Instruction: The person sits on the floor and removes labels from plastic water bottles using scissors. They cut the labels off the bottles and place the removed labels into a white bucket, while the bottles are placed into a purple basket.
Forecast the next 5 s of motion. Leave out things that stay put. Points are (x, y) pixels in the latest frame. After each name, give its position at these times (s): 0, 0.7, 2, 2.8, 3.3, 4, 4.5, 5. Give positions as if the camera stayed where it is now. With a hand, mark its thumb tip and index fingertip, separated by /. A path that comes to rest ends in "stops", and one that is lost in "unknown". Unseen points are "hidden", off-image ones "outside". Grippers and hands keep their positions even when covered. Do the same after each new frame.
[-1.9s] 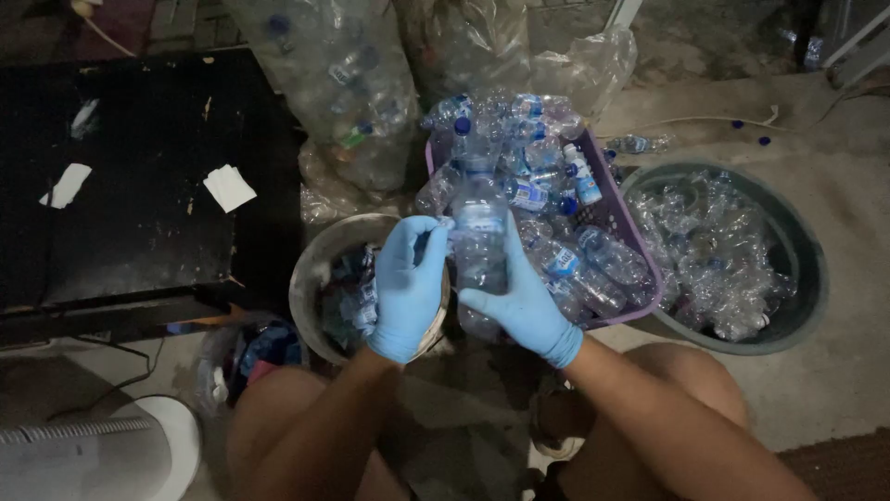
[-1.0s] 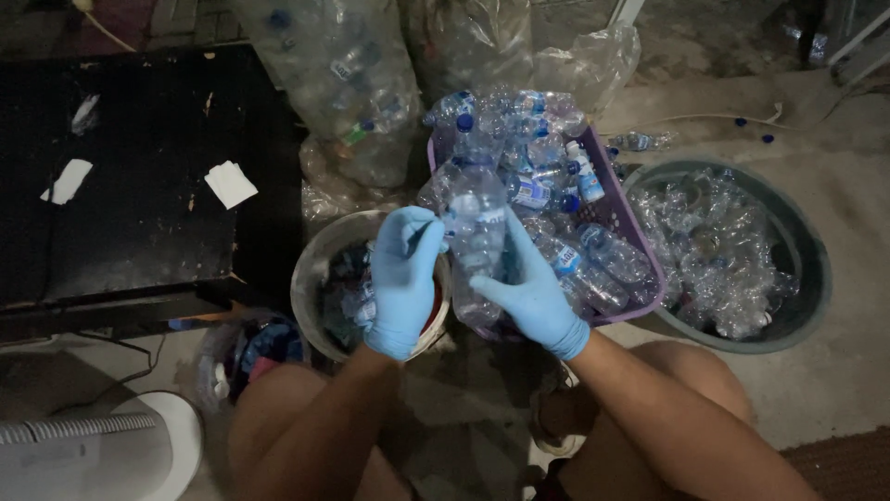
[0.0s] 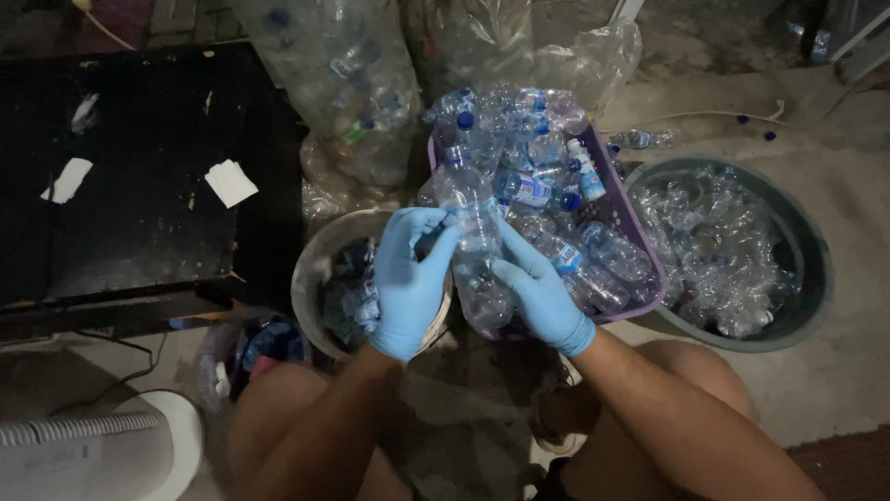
clear uncapped plastic bottle: (473, 246) (473, 253) (478, 244) (478, 244) (476, 247) (473, 256) (473, 257) (472, 273)
blue and white bottle label: (463, 213) (459, 219) (441, 222) (447, 230) (443, 230) (442, 236) (438, 240) (432, 248)
left hand: (467, 225)/(450, 213) (449, 230)/(439, 223) (443, 224)/(439, 210) (446, 224)/(440, 216) (442, 224)/(440, 213) (434, 228)/(435, 215) (438, 226)/(436, 210) (447, 236)/(448, 223)
right hand: (487, 266)/(486, 215) (461, 294)/(487, 223) (465, 283)/(495, 209) (477, 278)/(490, 213) (475, 285)/(485, 214) (481, 298)/(479, 227) (477, 300)/(471, 227) (491, 300)/(469, 240)

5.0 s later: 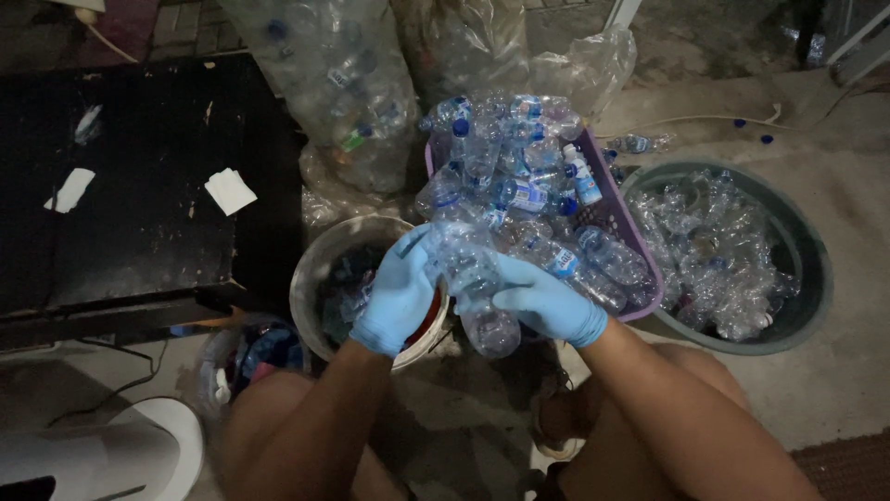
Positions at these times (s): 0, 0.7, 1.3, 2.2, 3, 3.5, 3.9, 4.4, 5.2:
clear uncapped plastic bottle: (470, 276) (460, 249) (398, 273) (426, 298) (425, 291) (417, 278) (420, 277) (433, 259) (729, 163)
blue and white bottle label: (431, 250) (374, 291) hidden hidden hidden hidden hidden hidden hidden
left hand: (446, 239)/(447, 226) (373, 271)/(368, 270) (333, 243)/(364, 219) (435, 246)/(431, 226) (399, 218)/(422, 217) (404, 211)/(407, 222) (417, 227)/(411, 242) (429, 207)/(425, 219) (474, 278)/(452, 254)
right hand: (488, 302)/(468, 243) (473, 290)/(469, 232) (404, 300)/(386, 274) (422, 325)/(406, 332) (409, 298)/(410, 295) (413, 294)/(411, 296) (420, 296)/(440, 289) (429, 277)/(448, 273) (720, 184)/(703, 184)

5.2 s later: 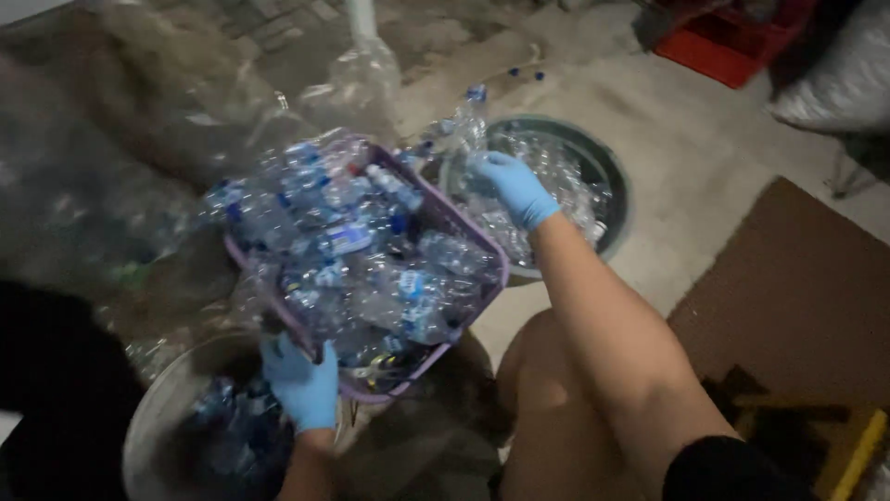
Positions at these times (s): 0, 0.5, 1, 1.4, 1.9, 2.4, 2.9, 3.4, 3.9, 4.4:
clear uncapped plastic bottle: (473, 139) (558, 180) (549, 194) hidden hidden hidden hidden hidden hidden hidden
clear bottle with blue Aqua label: (455, 256) (455, 256) (455, 256) (455, 256) (461, 259) (341, 211) (234, 412) (215, 484) (236, 457) (250, 421)
dark blue bottle cap: hidden hidden hidden hidden hidden (259, 135) (130, 367) (119, 466) (133, 431) (145, 417)
left hand: (326, 346)/(290, 337) (327, 347)/(297, 339) (329, 345)/(303, 332) (331, 347)/(298, 332) (329, 346)/(298, 338) (273, 333)/(244, 334) (57, 461)/(52, 401) (88, 457)/(99, 452) (98, 450)/(124, 418) (144, 430)/(132, 380)
right hand: (475, 162)/(466, 164) (546, 202)/(551, 207) (541, 201)/(551, 196) (461, 221)/(469, 215) (447, 265)/(457, 254) (390, 272)/(377, 194) (295, 470)/(219, 415) outside/(190, 474) (235, 495)/(214, 433) (246, 475)/(229, 400)

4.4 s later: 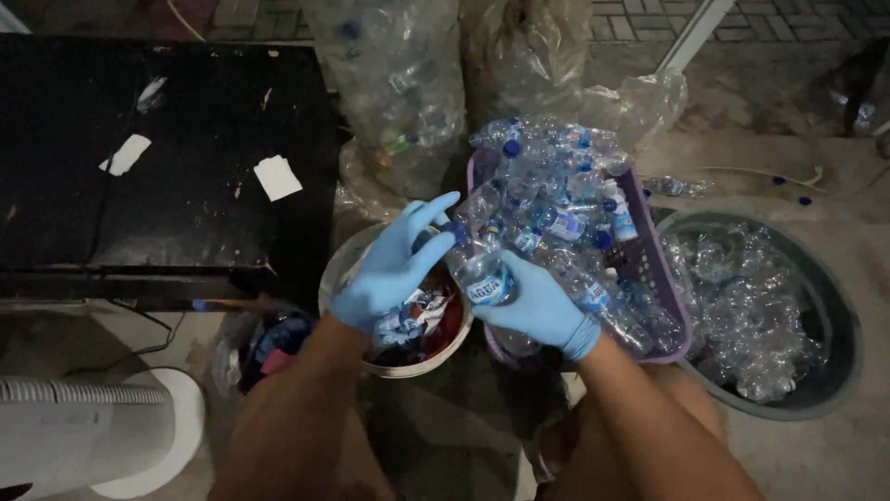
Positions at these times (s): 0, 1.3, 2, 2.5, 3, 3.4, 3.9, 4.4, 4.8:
clear bottle with blue Aqua label: (489, 289) (498, 279) (501, 280) (504, 281) (501, 280) (493, 274) (460, 283) (447, 277) (445, 283)
dark blue bottle cap: (453, 234) (463, 240) (462, 240) (465, 247) (446, 243) (367, 231) (245, 299) hidden hidden
left hand: (453, 241)/(459, 205) (470, 238)/(470, 224) (474, 245)/(472, 231) (464, 266)/(482, 237) (455, 240)/(454, 228) (375, 241)/(375, 214) (253, 305)/(253, 290) (253, 318)/(252, 309) (256, 327)/(253, 329)
right hand: (468, 322)/(483, 265) (487, 300)/(505, 250) (486, 306)/(501, 251) (490, 308)/(501, 252) (493, 305)/(501, 253) (480, 310)/(497, 264) (443, 323)/(450, 279) (446, 313)/(453, 275) (439, 322)/(452, 279)

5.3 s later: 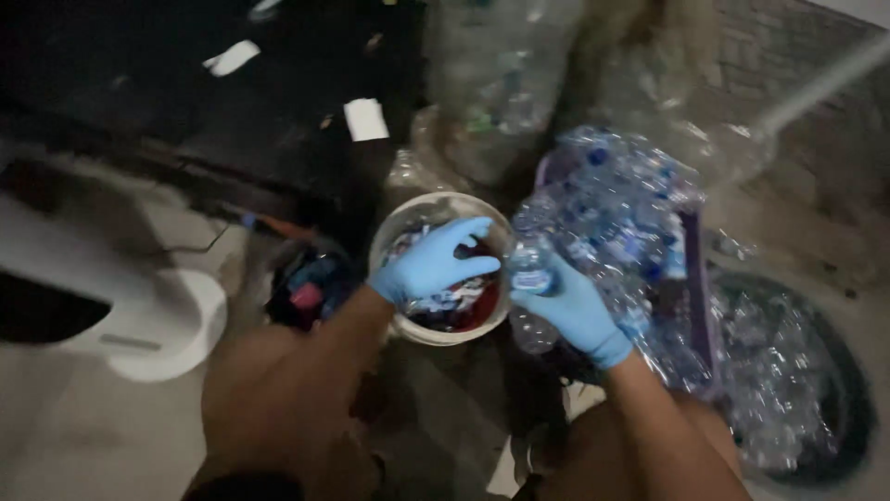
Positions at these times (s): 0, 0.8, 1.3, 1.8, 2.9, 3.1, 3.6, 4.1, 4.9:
clear bottle with blue Aqua label: (531, 287) (596, 243) (598, 256) (588, 245) (577, 234) (578, 235) (581, 236) (576, 234) (540, 201)
black-handled scissors: (565, 357) (582, 352) (570, 350) (622, 322) (639, 320) (631, 319) (625, 316) (623, 319) (562, 344)
left hand: (497, 269)/(487, 227) (611, 209)/(606, 192) (608, 216)/(620, 203) (589, 194)/(606, 181) (589, 217)/(592, 175) (591, 218)/(596, 177) (591, 230)/(604, 181) (591, 222)/(601, 174) (557, 188)/(544, 153)
right hand: (504, 303)/(522, 267) (579, 364)/(589, 345) (567, 361)/(576, 362) (597, 329)/(607, 318) (654, 344)/(613, 319) (641, 344)/(611, 320) (628, 343)/(608, 322) (621, 342)/(609, 324) (563, 358)/(576, 357)

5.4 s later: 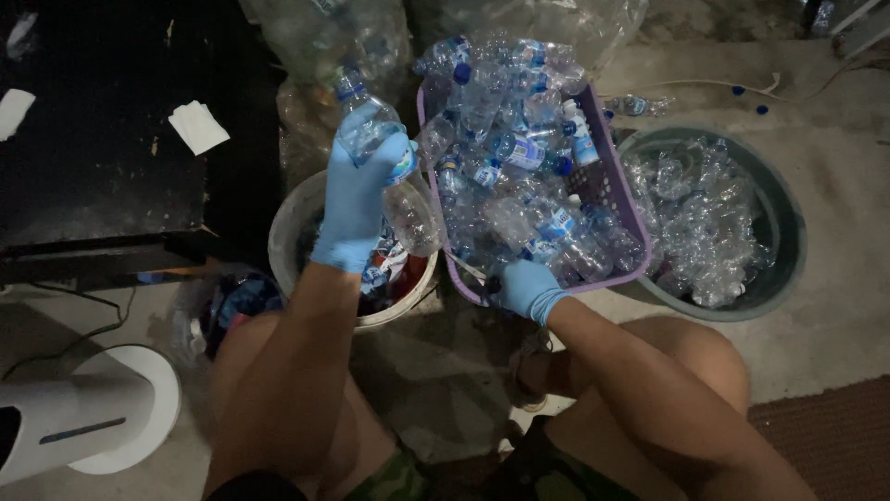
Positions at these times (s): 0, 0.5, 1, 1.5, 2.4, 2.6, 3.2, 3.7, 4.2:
clear bottle with blue Aqua label: (389, 164) (396, 165) (466, 208) (485, 195) (486, 193) (488, 193) (487, 195) (486, 187) (481, 189)
left hand: (399, 140)/(371, 106) (405, 144)/(382, 108) (472, 169)/(456, 130) (492, 204)/(473, 199) (455, 173)/(448, 177) (464, 180)/(458, 175) (453, 177)/(451, 172) (447, 167)/(446, 170) (462, 172)/(455, 167)
right hand: (493, 297)/(502, 285) (507, 279)/(514, 276) (480, 252)/(477, 192) (466, 248)/(481, 190) (480, 246)/(485, 205) (480, 242)/(486, 205) (481, 243)/(481, 207) (491, 218)/(509, 160) (481, 245)/(507, 175)

